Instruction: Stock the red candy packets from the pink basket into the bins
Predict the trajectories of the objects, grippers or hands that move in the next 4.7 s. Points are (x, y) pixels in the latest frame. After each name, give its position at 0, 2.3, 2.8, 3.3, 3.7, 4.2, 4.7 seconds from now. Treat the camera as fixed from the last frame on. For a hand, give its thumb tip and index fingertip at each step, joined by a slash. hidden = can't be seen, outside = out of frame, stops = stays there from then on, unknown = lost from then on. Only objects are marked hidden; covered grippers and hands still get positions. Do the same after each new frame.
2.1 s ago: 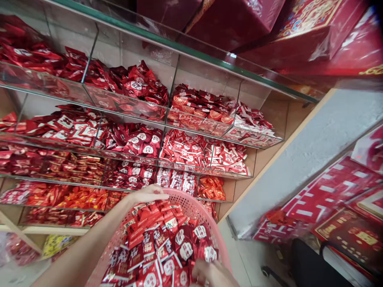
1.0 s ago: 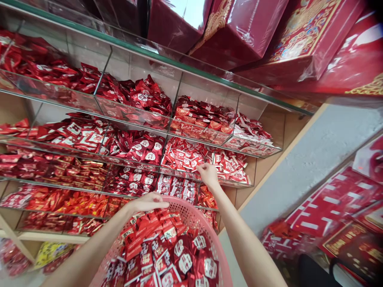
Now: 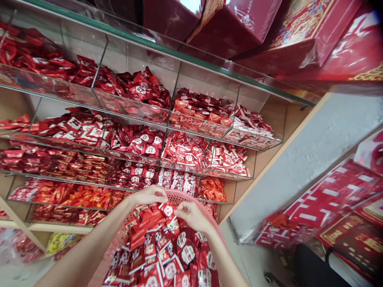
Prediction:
pink plastic basket of candy: (160, 246) (165, 247) (166, 242) (163, 238) stops
red and white candy packet: hidden hidden hidden hidden hidden (193, 159) (178, 190)
left hand: (169, 201)/(167, 203) (171, 191)/(169, 202) (171, 192)/(169, 202) (166, 193)/(164, 202) (166, 192)/(164, 202) (165, 191)/(162, 202) (168, 186)/(167, 200)

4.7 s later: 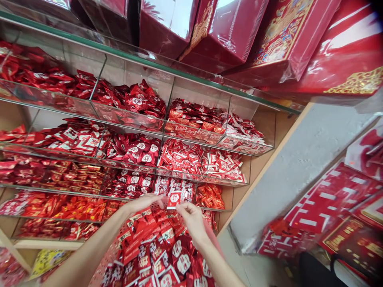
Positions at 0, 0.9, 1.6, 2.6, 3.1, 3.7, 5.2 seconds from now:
pink plastic basket of candy: (160, 251) (161, 254) (159, 255) (160, 256) (160, 256) (157, 260) (159, 247)
red and white candy packet: (174, 199) (167, 210) (167, 203) (170, 203) (168, 206) (169, 211) hidden
left hand: (164, 195)/(164, 210) (163, 215)/(160, 215) (164, 211)/(164, 212) (164, 212)/(164, 213) (164, 216)/(165, 216) (164, 210)/(159, 214) (165, 206)/(162, 210)
right hand: (178, 205)/(177, 211) (171, 201)/(170, 204) (175, 200)/(172, 205) (178, 205)/(177, 211) (177, 201)/(174, 207) (177, 204)/(176, 212) (186, 259)/(188, 271)

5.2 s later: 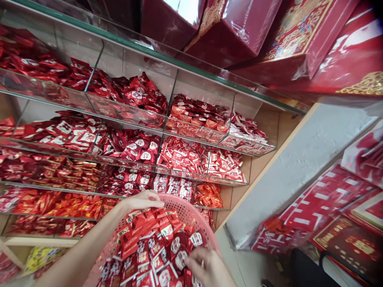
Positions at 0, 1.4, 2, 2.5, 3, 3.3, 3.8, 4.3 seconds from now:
pink plastic basket of candy: (157, 248) (159, 234) (158, 242) (157, 254) (155, 262) (154, 268) (156, 274) (152, 281)
red and white candy packet: hidden (185, 154) (183, 179) (171, 202) (167, 203) (170, 205) (172, 206) (172, 210)
left hand: (164, 205)/(161, 209) (161, 200)/(157, 206) (162, 205)/(162, 206) (163, 212)/(165, 210) (163, 211)/(160, 213) (165, 213)/(163, 215) (165, 212)/(159, 216) (166, 216)/(161, 218)
right hand: (186, 260)/(187, 273) (187, 153)/(185, 155) (194, 177)/(193, 181) (181, 204)/(180, 207) (176, 208)/(176, 210) (177, 211)/(176, 212) (180, 212)/(178, 216) (179, 215)/(179, 217)

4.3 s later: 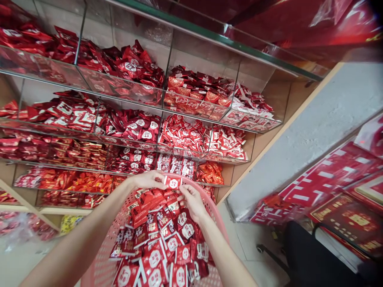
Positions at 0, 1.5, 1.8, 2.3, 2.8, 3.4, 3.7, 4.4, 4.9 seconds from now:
pink plastic basket of candy: (158, 236) (160, 225) (163, 224) (159, 219) (160, 215) (158, 220) (158, 223) (157, 232) (157, 229)
red and white candy packet: hidden hidden hidden hidden (187, 141) (176, 185) (176, 190) (179, 206) (173, 262)
left hand: (168, 188)/(164, 190) (167, 180)/(161, 188) (168, 181)/(162, 188) (161, 181)/(156, 189) (161, 179)/(156, 187) (163, 178)/(158, 186) (165, 179)/(158, 186) stops
right hand: (180, 187)/(180, 189) (199, 258)/(195, 261) (192, 173)/(191, 169) (170, 144)/(180, 135) (184, 133)/(185, 133) (176, 188)/(171, 179) (175, 202)/(171, 182) (177, 205)/(171, 204) (171, 280)/(176, 265)

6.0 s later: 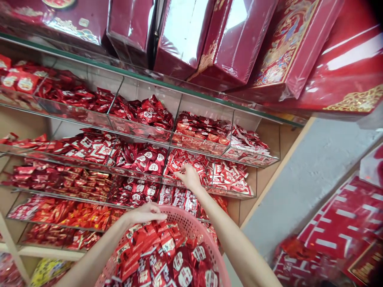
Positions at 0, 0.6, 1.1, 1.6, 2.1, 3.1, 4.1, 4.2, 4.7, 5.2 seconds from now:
pink plastic basket of candy: (163, 254) (163, 249) (162, 256) (162, 263) (160, 275) (161, 270) (160, 261) (160, 259) (160, 257) (160, 260)
red and white candy packet: hidden hidden (186, 168) (195, 173) (185, 220) outside hidden hidden hidden hidden
red and white candy packet: hidden hidden hidden hidden hidden hidden hidden hidden (178, 170) (190, 173)
right hand: (176, 172)/(180, 171) (178, 172)/(178, 171) (187, 165)/(184, 167) (194, 171)/(192, 173) (190, 207)/(190, 213) outside (177, 173)/(177, 171) (175, 175)/(176, 172) (180, 169)/(178, 171) (186, 168)/(184, 171)

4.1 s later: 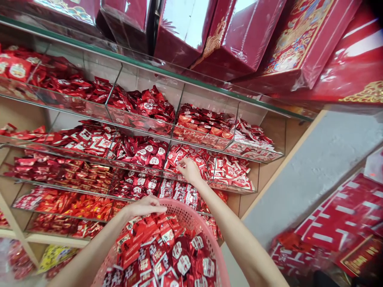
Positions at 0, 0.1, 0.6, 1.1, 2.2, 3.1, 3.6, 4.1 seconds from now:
pink plastic basket of candy: (160, 251) (160, 250) (160, 248) (161, 251) (157, 281) (168, 239) (165, 241) (164, 242)
red and white candy packet: hidden hidden (179, 164) (191, 167) outside hidden hidden hidden
left hand: (166, 209)/(159, 216) (164, 208)/(157, 215) (165, 207)/(157, 214) (167, 208)/(159, 215) (174, 211)/(166, 217) (171, 208)/(163, 215) stops
right hand: (178, 167)/(178, 165) (176, 169)/(177, 166) (181, 163)/(179, 165) (187, 162)/(185, 165) outside (196, 171)/(193, 169) (188, 168)/(181, 163) (196, 167)/(190, 162)

